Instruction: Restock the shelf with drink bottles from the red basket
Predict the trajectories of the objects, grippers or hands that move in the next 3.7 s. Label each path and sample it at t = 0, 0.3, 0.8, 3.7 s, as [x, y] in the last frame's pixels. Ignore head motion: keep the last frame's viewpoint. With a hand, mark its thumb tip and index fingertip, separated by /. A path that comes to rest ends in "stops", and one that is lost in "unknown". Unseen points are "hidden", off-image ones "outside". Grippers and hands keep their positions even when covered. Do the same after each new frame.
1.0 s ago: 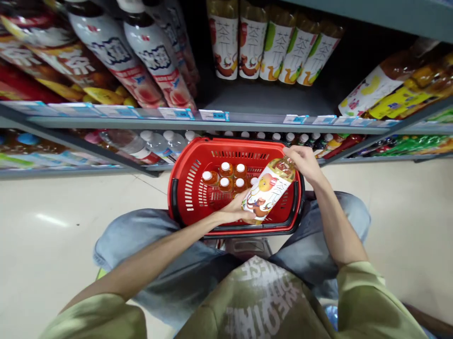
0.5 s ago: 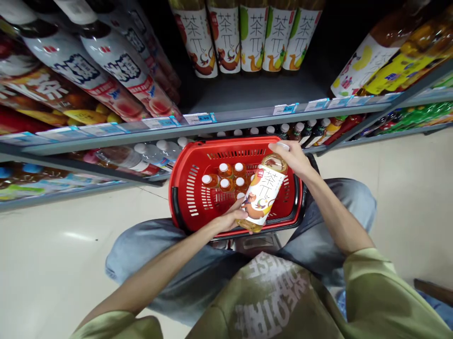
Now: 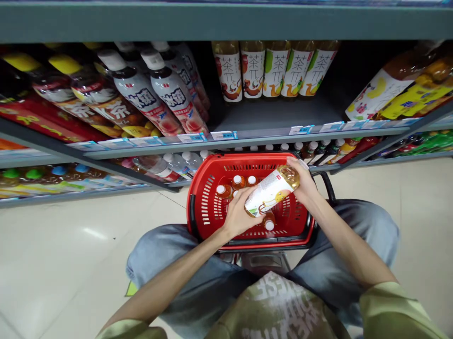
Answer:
tea bottle with red and white fruit label: [273, 189] [266, 183] [266, 183] [256, 93]
left hand: [263, 214]/[258, 187] [243, 199]/[254, 192] [242, 197]/[251, 188] [255, 224]/[261, 214]
right hand: [287, 160]/[289, 162] [290, 160]/[280, 158] [291, 161]/[280, 160] [250, 133]/[251, 111]

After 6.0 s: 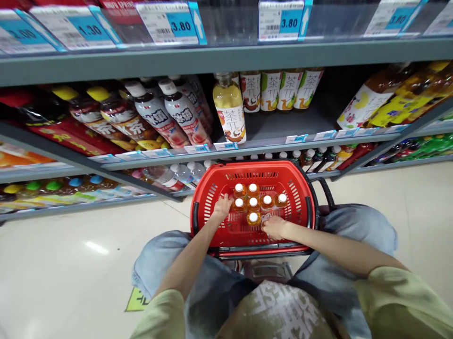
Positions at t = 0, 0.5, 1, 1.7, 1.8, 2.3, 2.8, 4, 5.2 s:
tea bottle with green and white fruit label: [226, 203] [228, 215] [244, 216] [246, 214] [247, 209] [257, 195] [269, 177] [274, 183] [320, 124]
left hand: [227, 206]/[233, 200] [230, 218]/[235, 209] [244, 219]/[245, 214] [248, 203]/[240, 189] [248, 195]/[241, 180] [252, 188]/[253, 178] [258, 202]/[271, 202] unknown
right hand: [269, 235]/[267, 232] [267, 231]/[266, 224] [255, 233]/[246, 206] [245, 235]/[243, 210] [244, 231]/[243, 207] [254, 196]/[251, 195] [273, 173]/[258, 179] [298, 159]/[286, 155] [329, 97]/[327, 100]

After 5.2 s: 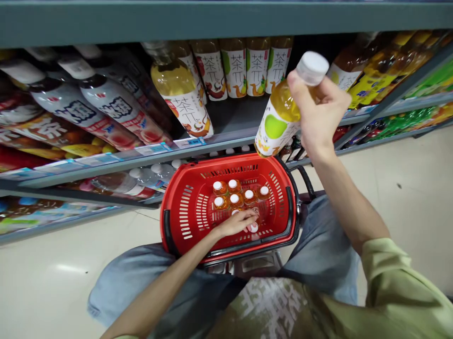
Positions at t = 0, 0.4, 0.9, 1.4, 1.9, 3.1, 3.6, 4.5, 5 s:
tea bottle with green and white fruit label: [285, 111] [313, 75] [305, 76] [299, 77] [296, 78] [300, 85] stops
left hand: [259, 219]/[258, 221] [257, 219]/[258, 222] [254, 215]/[253, 220] [249, 215]/[245, 222] [249, 216]/[246, 218] [234, 213]/[235, 209] [236, 220]/[244, 212] [237, 222]/[244, 214] [228, 223]/[234, 218]
right hand: [290, 76]/[290, 81] [325, 40]/[328, 39] unknown

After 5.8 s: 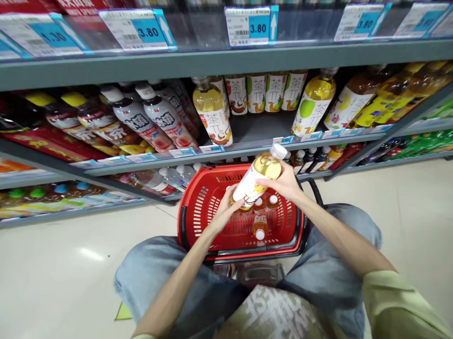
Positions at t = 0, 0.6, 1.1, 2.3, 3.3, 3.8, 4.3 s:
tea bottle with red and white fruit label: [258, 179] [257, 177] [260, 187] [262, 186] [280, 123] [263, 112] hidden
left hand: [244, 200]/[241, 185] [248, 206]/[231, 187] [241, 213]/[250, 221] [249, 209]/[243, 204] [273, 233]/[272, 226] [269, 236]/[272, 230] [263, 235]/[266, 229]
right hand: [256, 182]/[263, 164] [276, 155]/[270, 154] [275, 155]/[268, 157] [276, 153]/[272, 158] [300, 87]/[298, 90] [261, 87]/[268, 96] unknown

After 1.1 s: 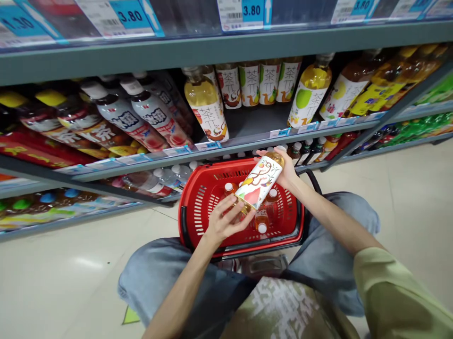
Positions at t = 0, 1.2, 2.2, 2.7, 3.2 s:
tea bottle with red and white fruit label: [260, 181] [263, 180] [279, 113] [260, 104] hidden
left hand: [243, 208]/[253, 215] [251, 203]/[244, 199] [275, 226]/[274, 218] [272, 228]/[274, 223] [266, 228]/[268, 223]
right hand: [274, 148]/[267, 151] [275, 145]/[271, 151] [300, 73]/[296, 78] [257, 77]/[264, 86] unknown

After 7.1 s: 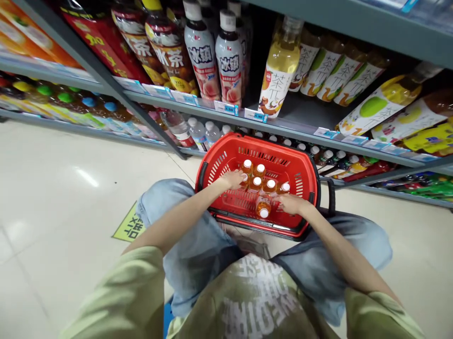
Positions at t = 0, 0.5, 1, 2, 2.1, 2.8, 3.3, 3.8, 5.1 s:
tea bottle with green and white fruit label: [243, 181] [243, 181] [244, 178] [265, 182] [268, 176] [302, 167] [301, 165] [296, 162] [291, 165]
left hand: [240, 185]/[244, 179] [244, 178]/[251, 179] [243, 183]/[250, 181] [264, 187]/[270, 179] [267, 181]/[273, 170] [284, 203]/[287, 178] [285, 196]/[282, 175] [273, 185]/[274, 159] [268, 180]/[275, 180]
right hand: [280, 206]/[270, 201] [268, 214]/[262, 211] [265, 209]/[262, 204] [256, 197]/[262, 176] [257, 191]/[264, 173] [312, 152]/[305, 157] [319, 149]/[305, 154] [334, 144]/[310, 144] [321, 143]/[311, 144]

